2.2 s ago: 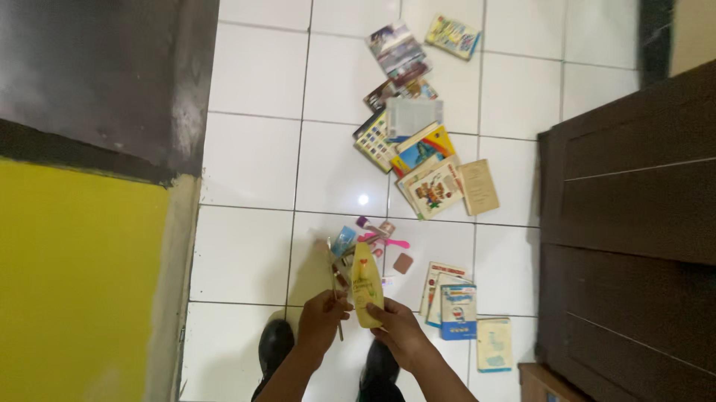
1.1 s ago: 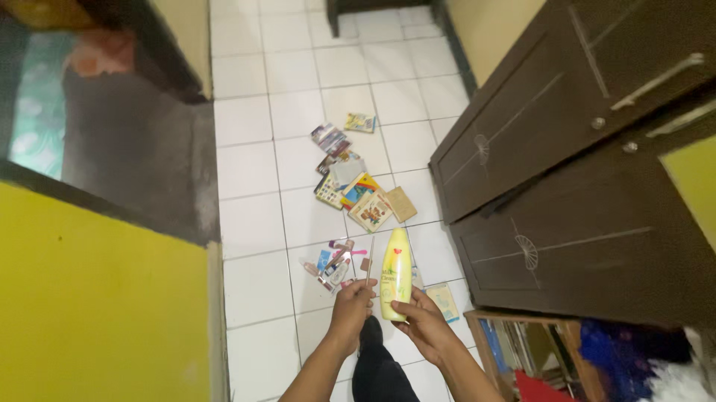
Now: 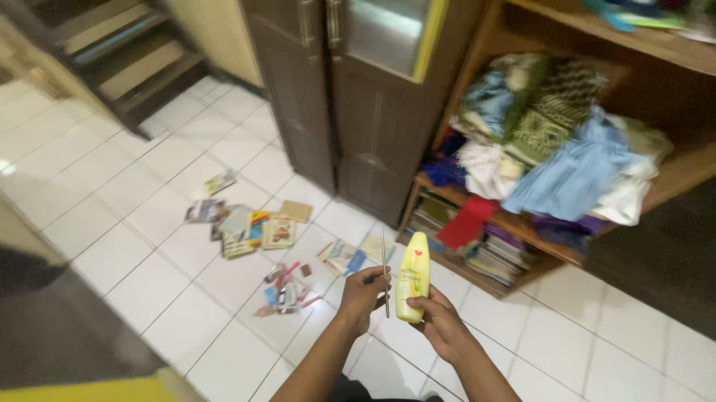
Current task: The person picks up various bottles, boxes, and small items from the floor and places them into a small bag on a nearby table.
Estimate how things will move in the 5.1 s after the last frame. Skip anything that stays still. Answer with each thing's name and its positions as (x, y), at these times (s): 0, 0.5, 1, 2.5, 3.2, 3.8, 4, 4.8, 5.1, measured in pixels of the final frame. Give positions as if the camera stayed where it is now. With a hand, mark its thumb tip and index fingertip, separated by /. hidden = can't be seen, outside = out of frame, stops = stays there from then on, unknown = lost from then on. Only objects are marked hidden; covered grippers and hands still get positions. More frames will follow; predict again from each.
yellow lotion bottle: (414, 278) (565, 310) (709, 363) outside outside outside outside outside outside
thin cosmetic pencil: (385, 275) (528, 298) (657, 323) outside outside outside outside outside hidden
left hand: (389, 277)/(390, 271) (534, 304)/(532, 299) (661, 329)/(664, 329) outside outside outside outside outside outside
right hand: (411, 299)/(407, 285) (560, 330)/(551, 310) (700, 374)/(686, 363) outside outside outside outside outside outside

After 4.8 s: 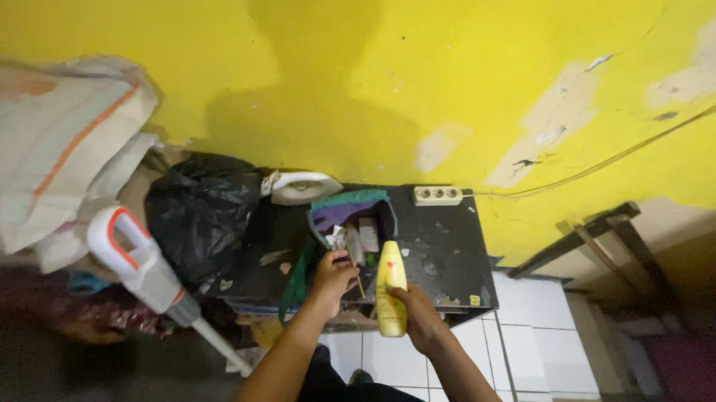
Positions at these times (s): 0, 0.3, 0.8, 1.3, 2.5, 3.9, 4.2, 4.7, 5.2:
yellow lotion bottle: (392, 289) (388, 269) (373, 248) (353, 243) (335, 246) hidden hidden hidden hidden
left hand: (357, 270)/(348, 254) (355, 255)/(358, 246) (351, 255)/(354, 248) (345, 251)/(350, 247) (376, 259)/(382, 251) outside outside outside unknown
right hand: (390, 288)/(384, 286) (388, 269)/(383, 271) (375, 252)/(371, 252) (360, 248)/(359, 245) (401, 282)/(405, 278) outside outside outside unknown

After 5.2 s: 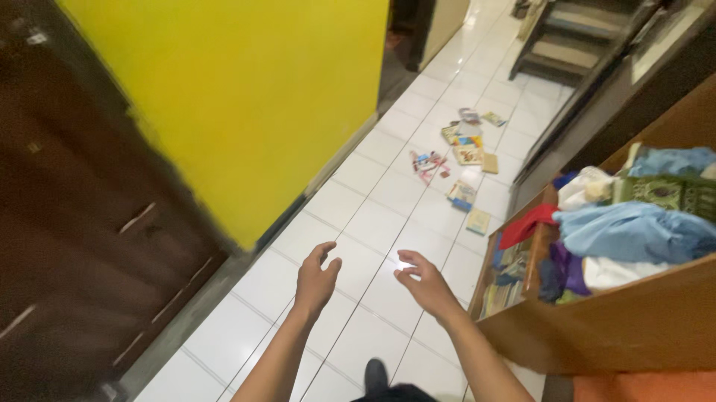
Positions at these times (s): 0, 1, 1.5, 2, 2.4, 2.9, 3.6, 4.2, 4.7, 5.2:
small pink spray bottle: hidden (398, 141) (398, 141) (398, 141) (398, 141) (398, 141) (398, 141) (410, 143) (412, 146) (404, 129)
left hand: (339, 261)/(334, 244) (392, 134)/(392, 128) (401, 77)/(401, 73) (409, 35)/(406, 31) (407, 24)/(405, 26) (404, 42)/(403, 45) (410, 98)/(409, 100) (411, 113)/(410, 117) (410, 118)/(410, 122) (409, 120)/(406, 124)
right hand: (397, 272)/(399, 253) (422, 142)/(430, 138) (437, 93)/(444, 92) (447, 50)/(453, 51) (444, 44)/(451, 47) (431, 76)/(436, 82) (416, 132)/(420, 135) (410, 143)/(417, 145) (411, 144)/(415, 148) (406, 127)/(403, 131)

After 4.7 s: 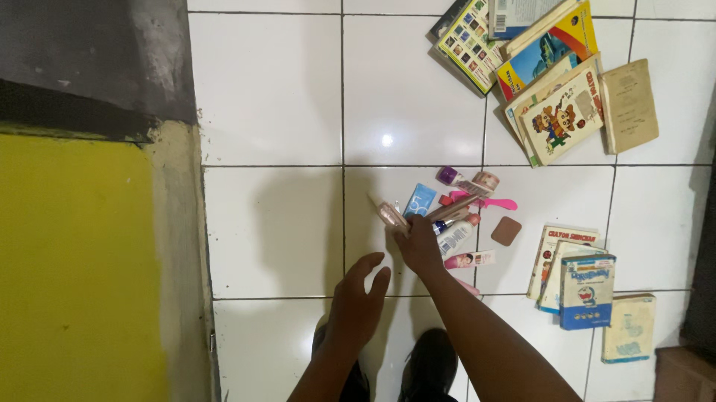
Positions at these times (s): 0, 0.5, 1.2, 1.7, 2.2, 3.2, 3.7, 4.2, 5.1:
small pink spray bottle: (390, 216) (365, 249) (363, 251) (361, 254) (366, 274) hidden hidden hidden hidden
small metal nail clipper: (397, 208) (397, 208) (396, 211) (386, 227) (394, 280) outside hidden hidden hidden
left hand: (384, 271)/(379, 257) (379, 264)/(366, 247) (378, 260)/(354, 241) (376, 268)/(354, 248) (385, 303)/(359, 270) unknown
right hand: (394, 232)/(406, 222) (382, 279)/(376, 275) (396, 218)/(398, 219) (390, 235)/(395, 235) (407, 293)/(412, 300) unknown

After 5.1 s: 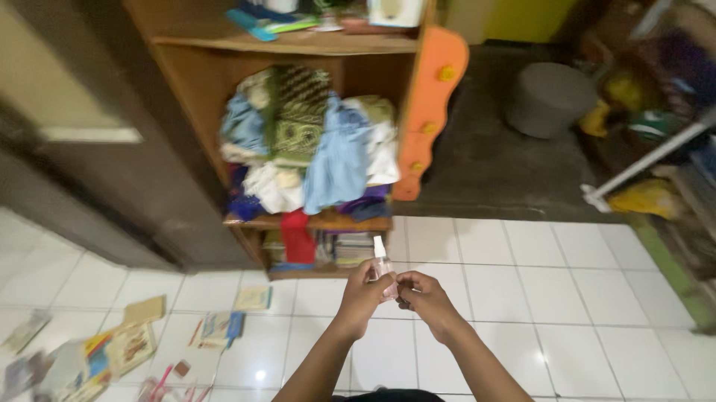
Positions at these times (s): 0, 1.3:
small pink spray bottle: (384, 270) (577, 229)
small metal nail clipper: (401, 285) (593, 242)
left hand: (391, 275)/(386, 261) (581, 234)/(579, 237)
right hand: (397, 288)/(392, 286) (590, 243)/(594, 245)

